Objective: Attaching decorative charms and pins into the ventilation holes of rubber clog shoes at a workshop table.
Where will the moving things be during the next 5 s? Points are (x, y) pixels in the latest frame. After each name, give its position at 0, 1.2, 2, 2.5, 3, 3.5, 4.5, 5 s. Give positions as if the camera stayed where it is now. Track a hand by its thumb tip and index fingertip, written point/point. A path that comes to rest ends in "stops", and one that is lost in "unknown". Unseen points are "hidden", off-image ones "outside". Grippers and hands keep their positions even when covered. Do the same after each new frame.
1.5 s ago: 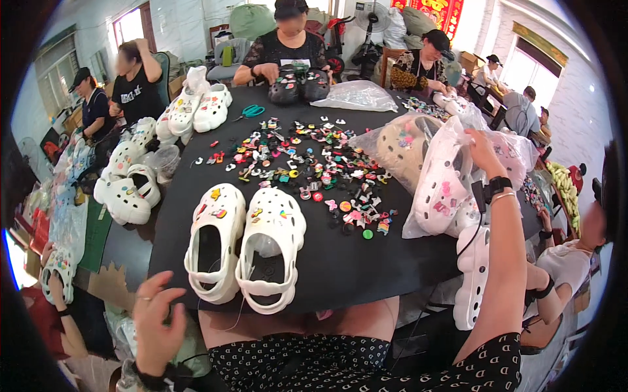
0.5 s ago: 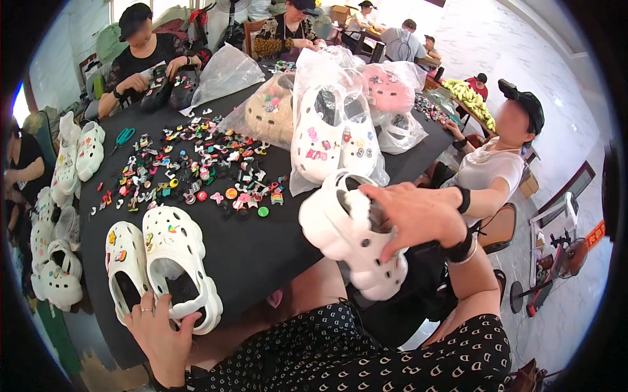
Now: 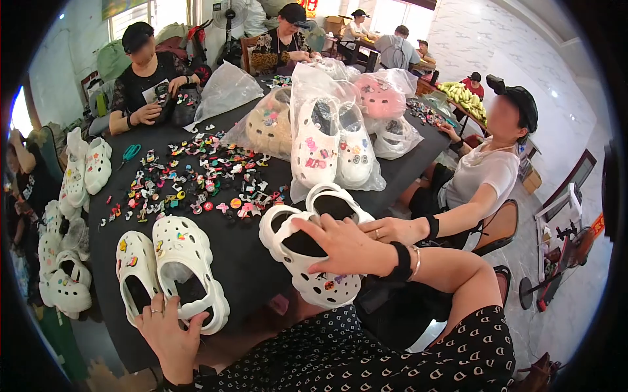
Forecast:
white clog with yellow star charm: (138, 274) (138, 274) (135, 281) (119, 289) (118, 289) (114, 298) stops
white clog with rainbow charm: (189, 272) (189, 272) (189, 273) (164, 306) (158, 311) stops
white clog with purple bow charm: (306, 259) (318, 215) (311, 179) (292, 187) (286, 185) stops
white clog with green charm: (341, 208) (373, 222) (368, 180) (350, 196) (347, 186) stops
left hand: (205, 317)/(173, 302) (205, 318)/(174, 302) (207, 316)/(180, 306) (151, 360)/(141, 347) (137, 368)/(134, 346) (139, 325)/(142, 316) (159, 315)/(154, 325) (166, 322)/(159, 330)
right hand: (314, 269)/(299, 219) (325, 187)/(313, 163) (319, 148)/(308, 124) (306, 155)/(304, 141) (260, 263)/(250, 253) (256, 270)/(248, 264) (214, 209)/(216, 200) (172, 284)/(166, 280)

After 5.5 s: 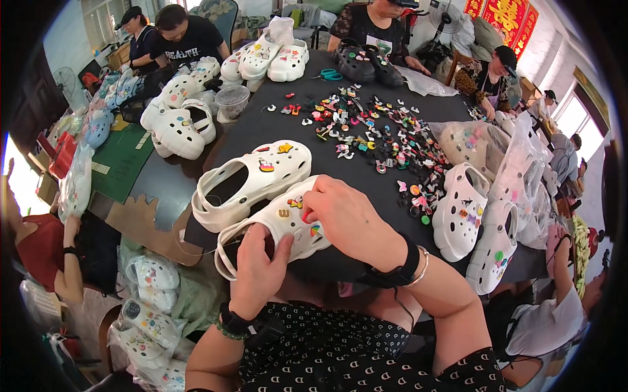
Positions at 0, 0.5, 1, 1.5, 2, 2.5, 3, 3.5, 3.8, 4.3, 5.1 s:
white clog with yellow star charm: (253, 181) (253, 181) (253, 181) (253, 181) (253, 181) (271, 160) (276, 157) (271, 160) (264, 160) (255, 160) (261, 160)
white clog with rainbow charm: (282, 225) (286, 229) (281, 234) (286, 228) (254, 218) (264, 224) stops
round red charm: (306, 216) (307, 217) (301, 224) (305, 220) (271, 213) (267, 220) stops
small dark red charm: hidden hidden hidden hidden hidden hidden (376, 163) (365, 166) (311, 171) (288, 170) (287, 160)
left hand: (291, 238)/(276, 229) (291, 245)/(277, 241) (291, 249)/(278, 248) (287, 244)/(276, 237) (239, 206)/(229, 191) (257, 155)/(242, 153) (258, 175)/(245, 185) (269, 174)/(245, 188) (271, 179)/(244, 189) (274, 185)/(250, 194) (274, 174)/(251, 187)
right hand: (319, 216)/(313, 212) (312, 215)/(295, 179) (305, 212)/(282, 180) (311, 231)/(296, 180) (282, 256)/(282, 205) (327, 232)/(326, 202) (376, 168)/(380, 163) (366, 169)/(370, 164) (314, 173)/(316, 165) (295, 173)/(295, 169) (292, 177)/(278, 133)

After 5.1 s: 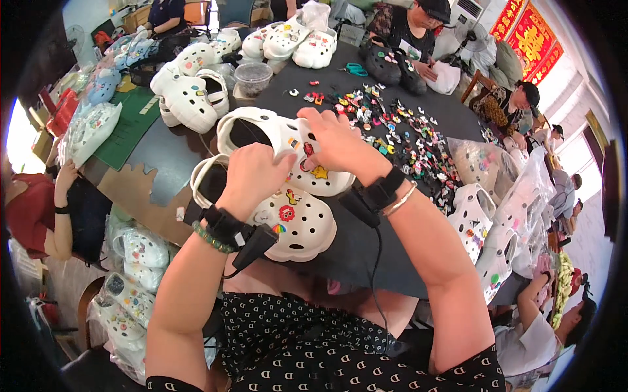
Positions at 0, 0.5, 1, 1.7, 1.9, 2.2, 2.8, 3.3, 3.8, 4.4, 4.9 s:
white clog with yellow star charm: (286, 147) (287, 143) (287, 145) (295, 148) (295, 149) (297, 150) (119, 154) (125, 148) (126, 160) stops
white clog with rainbow charm: (281, 220) (281, 220) (281, 220) (281, 220) (281, 220) (274, 212) (137, 189) (152, 157) (160, 166) stops
white clog with green charm: (496, 261) (496, 261) (496, 261) (496, 261) (496, 261) (496, 261) (496, 261) (496, 261) (496, 261) (488, 271) (476, 269)
round red charm: (286, 213) (286, 213) (286, 213) (286, 213) (286, 213) (287, 210) (135, 174) hidden hidden hidden hidden
left hand: (293, 163)/(266, 173) (295, 160)/(266, 167) (297, 158)/(267, 167) (282, 153)/(269, 159) (239, 175)/(266, 157) (240, 178)/(248, 162) (104, 184)/(102, 185) (127, 157)/(125, 153) (254, 186)/(246, 154) (288, 199)/(283, 178) (293, 201)/(286, 180)
right hand: (309, 169)/(303, 120) (310, 165)/(310, 156) (308, 163)/(303, 116) (353, 175)/(353, 168) (378, 203)/(384, 186) (372, 218)/(384, 196) (373, 221)/(385, 200) (373, 221)/(385, 199) (384, 213)/(386, 200) (488, 262)/(504, 236) (481, 234)/(482, 220)

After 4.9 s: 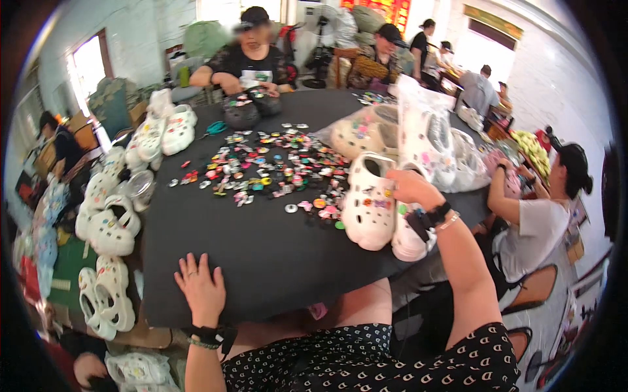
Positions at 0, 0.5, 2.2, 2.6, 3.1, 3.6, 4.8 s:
white clog with purple bow charm: (370, 201) (295, 213) (229, 282) (235, 283) stops
white clog with green charm: (412, 223) (332, 152) (228, 230) stops
left hand: (214, 271)/(200, 257) (206, 273)/(195, 258) (217, 232)/(208, 236) (220, 243)/(210, 251) stops
right hand: (396, 192)/(389, 179) (333, 184)/(325, 184) (275, 301)/(260, 265) (288, 302)/(276, 272) (369, 226)/(369, 220) (364, 204)/(362, 195) (357, 200)/(344, 189)

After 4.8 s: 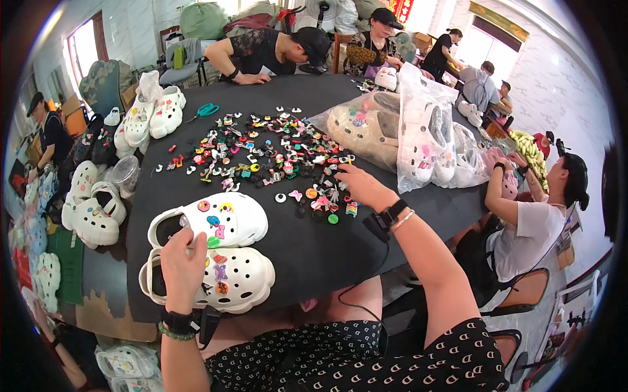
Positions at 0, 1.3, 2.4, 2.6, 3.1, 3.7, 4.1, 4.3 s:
white clog with green charm: (214, 221) (211, 223) (201, 224) (202, 225) (206, 223) (211, 223) stops
small ring-shaped charm: hidden (264, 203) hidden hidden (226, 222) stops
right hand: (351, 190)/(337, 179) (269, 204)/(267, 198) (220, 218)/(206, 200) (221, 220)/(208, 202) (230, 226)/(209, 197) (236, 223)/(216, 194) (235, 221)/(217, 191) (234, 222)/(229, 188)

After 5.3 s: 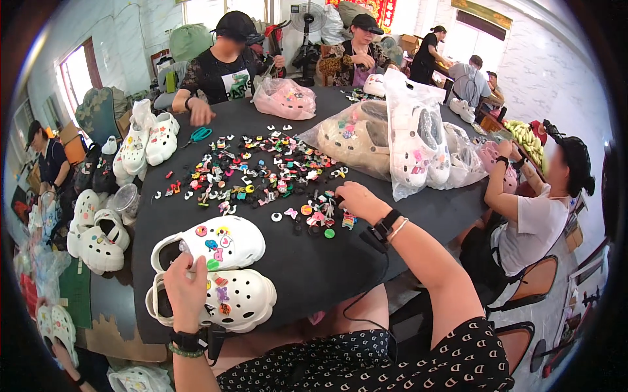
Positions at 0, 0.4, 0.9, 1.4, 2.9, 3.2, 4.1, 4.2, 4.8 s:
red and black charm: (339, 200) (347, 195) (343, 200) (272, 261) (244, 290) stops
right hand: (339, 204)/(340, 199) (346, 199)/(345, 198) (337, 208)/(337, 204) (276, 264)/(270, 259) (240, 277)/(229, 258) (239, 282)/(231, 263) (247, 289)/(248, 268) (248, 293)/(249, 269) (247, 285)/(239, 269)

